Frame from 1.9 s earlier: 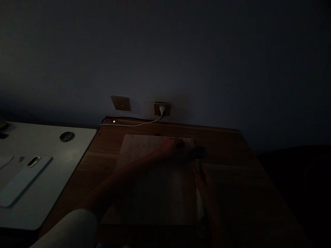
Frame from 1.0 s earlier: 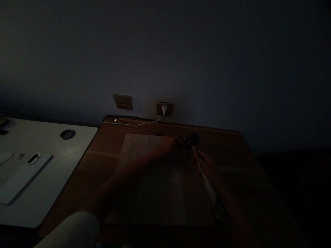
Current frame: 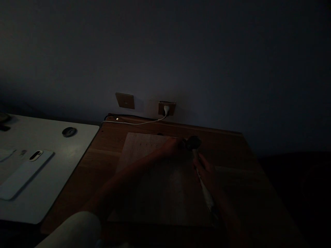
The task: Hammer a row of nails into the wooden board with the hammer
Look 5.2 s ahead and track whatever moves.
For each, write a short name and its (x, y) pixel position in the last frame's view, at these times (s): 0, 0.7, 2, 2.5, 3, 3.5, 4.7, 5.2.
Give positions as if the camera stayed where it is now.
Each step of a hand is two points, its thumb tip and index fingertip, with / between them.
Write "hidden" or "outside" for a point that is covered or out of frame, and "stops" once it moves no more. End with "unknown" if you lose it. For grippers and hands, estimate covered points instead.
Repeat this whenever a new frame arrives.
hammer with dark head and pale handle: (201, 172) (199, 174) (200, 174) (198, 170) (202, 170) (200, 170) (202, 170) (208, 170)
right hand: (192, 156)/(191, 157) (191, 158)/(190, 155) (196, 170)/(195, 169) (192, 164)/(193, 164) (196, 165)/(197, 167) (193, 165)/(195, 168) (194, 164)/(193, 163) (202, 164)/(198, 165)

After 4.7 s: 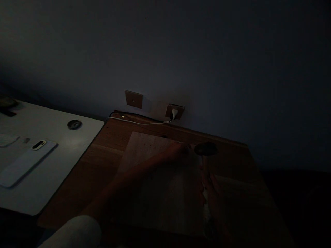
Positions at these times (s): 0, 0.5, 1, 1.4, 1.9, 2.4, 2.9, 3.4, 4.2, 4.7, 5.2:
hammer with dark head and pale handle: (206, 179) (213, 180) (212, 177) (211, 175) (203, 180) (205, 185) (205, 186) (202, 185) (195, 176) (197, 177) (201, 175)
left hand: (186, 156)/(190, 150) (185, 156)/(190, 150) (185, 155)/(190, 150) (185, 156)/(190, 149) (173, 170)/(175, 166) (173, 168)/(173, 168) (178, 151)/(182, 151) (179, 153)/(182, 153) (177, 153)/(183, 145) stops
right hand: (199, 172)/(196, 170) (208, 174)/(203, 173) unknown

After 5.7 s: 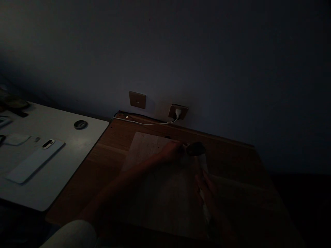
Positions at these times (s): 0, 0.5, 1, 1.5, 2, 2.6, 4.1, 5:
hammer with dark head and pale handle: (201, 178) (211, 179) (224, 180) (208, 179) (207, 183) (206, 184) (195, 181) (195, 179)
left hand: (180, 154)/(186, 145) (180, 154)/(186, 146) (180, 155)/(186, 146) (178, 155)/(185, 146) (169, 159)/(170, 160) (175, 151)/(178, 149) (171, 158)/(177, 157) (168, 154)/(173, 155)

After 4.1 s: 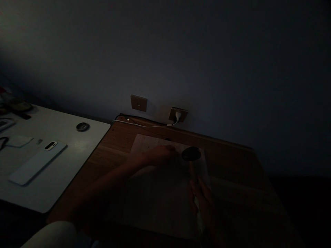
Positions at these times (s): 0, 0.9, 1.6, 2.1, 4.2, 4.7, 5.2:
hammer with dark head and pale handle: (195, 183) (195, 181) (193, 183) hidden (183, 178) (193, 185) hidden
small metal nail: (175, 152) (174, 150) (172, 146) (171, 146) hidden hidden hidden
left hand: (172, 160)/(177, 159) (169, 156)/(174, 157) (168, 153)/(173, 152) (170, 152)/(172, 155) (158, 159)/(160, 158) (161, 150)/(161, 152) (164, 150)/(168, 152)

